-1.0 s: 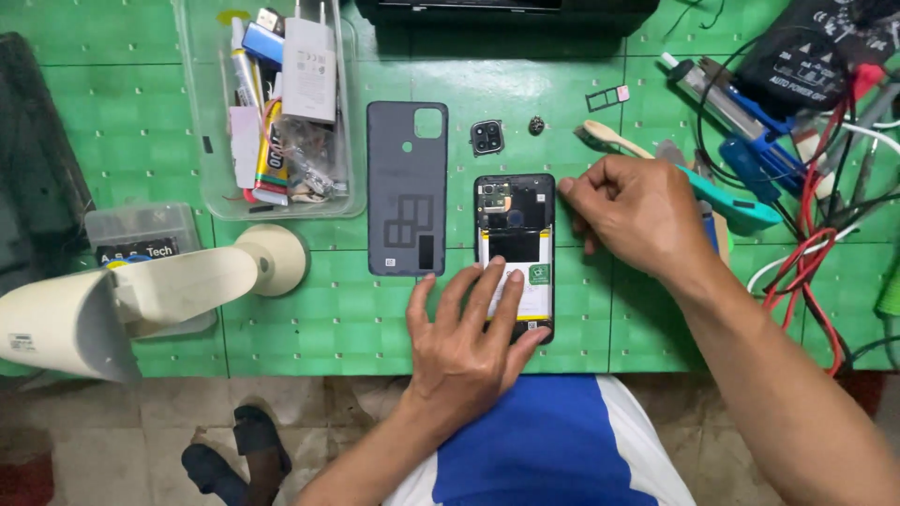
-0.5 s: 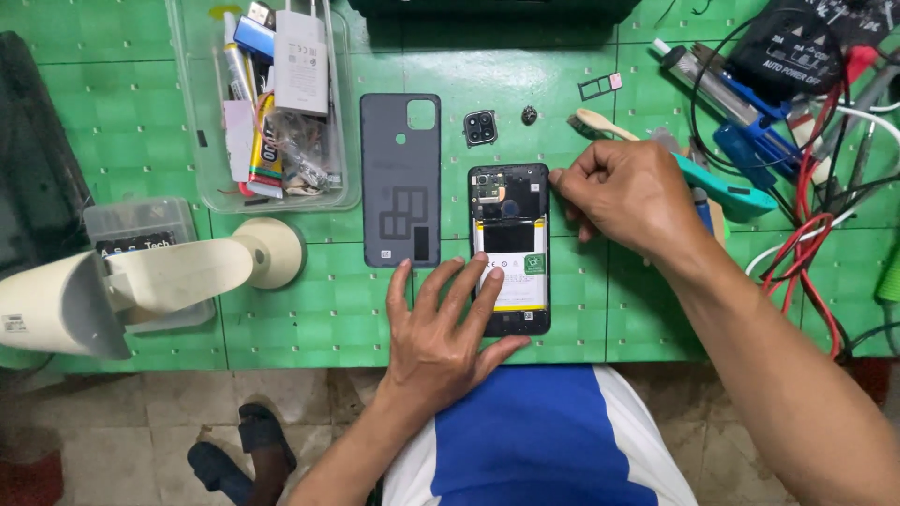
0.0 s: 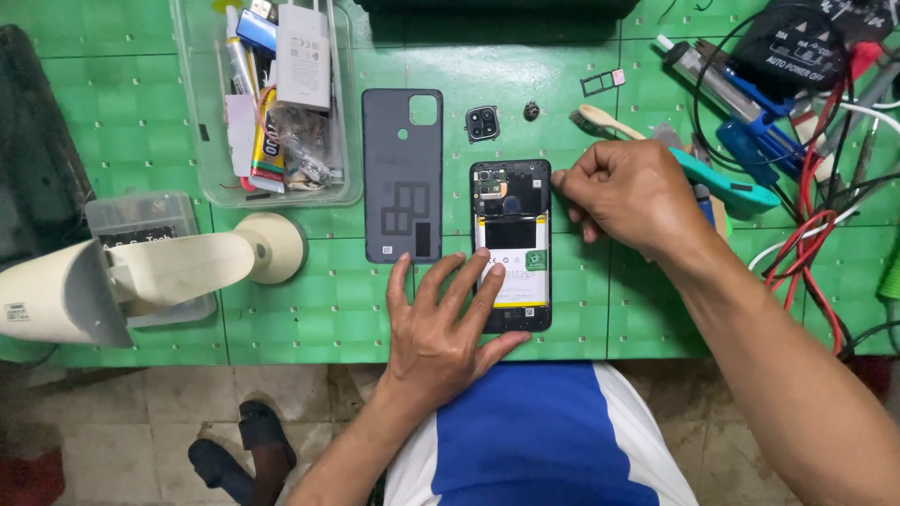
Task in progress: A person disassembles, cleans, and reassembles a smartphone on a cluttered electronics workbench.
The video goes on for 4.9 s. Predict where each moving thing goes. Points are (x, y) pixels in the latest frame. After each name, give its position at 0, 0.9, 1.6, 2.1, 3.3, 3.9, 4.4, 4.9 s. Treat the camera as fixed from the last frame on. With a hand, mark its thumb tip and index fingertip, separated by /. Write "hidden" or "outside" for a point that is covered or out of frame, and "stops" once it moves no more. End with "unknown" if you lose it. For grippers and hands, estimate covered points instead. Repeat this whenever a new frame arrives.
thin metal pry tool: hidden hidden hidden hidden (655, 324) (573, 341) stops
left hand: (534, 329)/(501, 270) (536, 330)/(500, 271) (535, 331)/(499, 272) (537, 333)/(500, 272) (537, 330)/(502, 273) (547, 323)/(536, 289) stops
right hand: (553, 174)/(575, 202) (554, 180)/(571, 213) (554, 240)/(574, 270) (553, 316)/(576, 348) (667, 350)/(679, 349) (586, 362)/(575, 330) stops

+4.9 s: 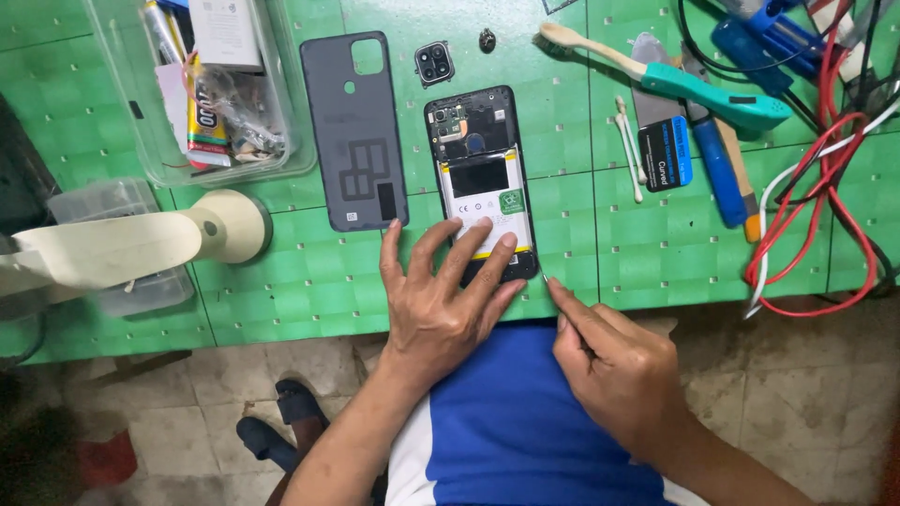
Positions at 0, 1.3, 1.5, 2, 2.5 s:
thin metal pry tool: (553, 291) (546, 281) (545, 278) stops
right hand: (567, 316)/(551, 282) (549, 314)/(546, 281) (548, 311)/(545, 278) (542, 313)/(541, 278) (540, 308)/(539, 275)

